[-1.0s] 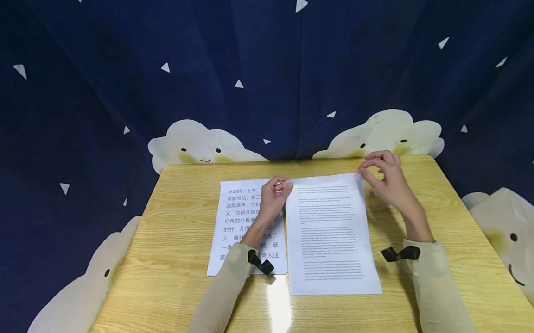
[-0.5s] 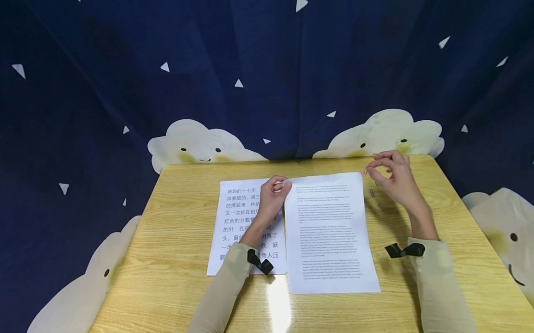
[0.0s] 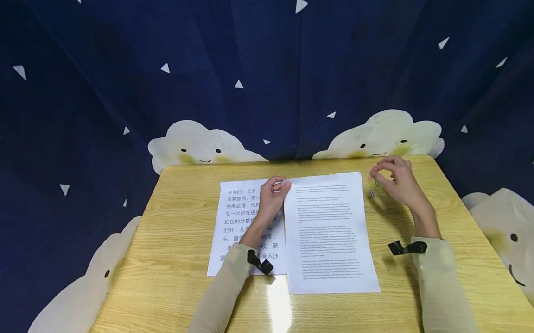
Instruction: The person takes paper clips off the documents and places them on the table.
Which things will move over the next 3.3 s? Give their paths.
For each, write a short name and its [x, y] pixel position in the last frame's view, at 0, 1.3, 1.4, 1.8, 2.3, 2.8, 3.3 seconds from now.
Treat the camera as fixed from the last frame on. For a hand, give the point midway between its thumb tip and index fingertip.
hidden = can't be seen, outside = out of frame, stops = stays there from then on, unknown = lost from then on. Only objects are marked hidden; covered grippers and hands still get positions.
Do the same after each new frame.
pink paper clip: [369, 178] [376, 188] [375, 189] [378, 192] [379, 192] [381, 193] hidden
right hand: [374, 175] [379, 185] [379, 186] [382, 188] [383, 188] [384, 186] [373, 172]

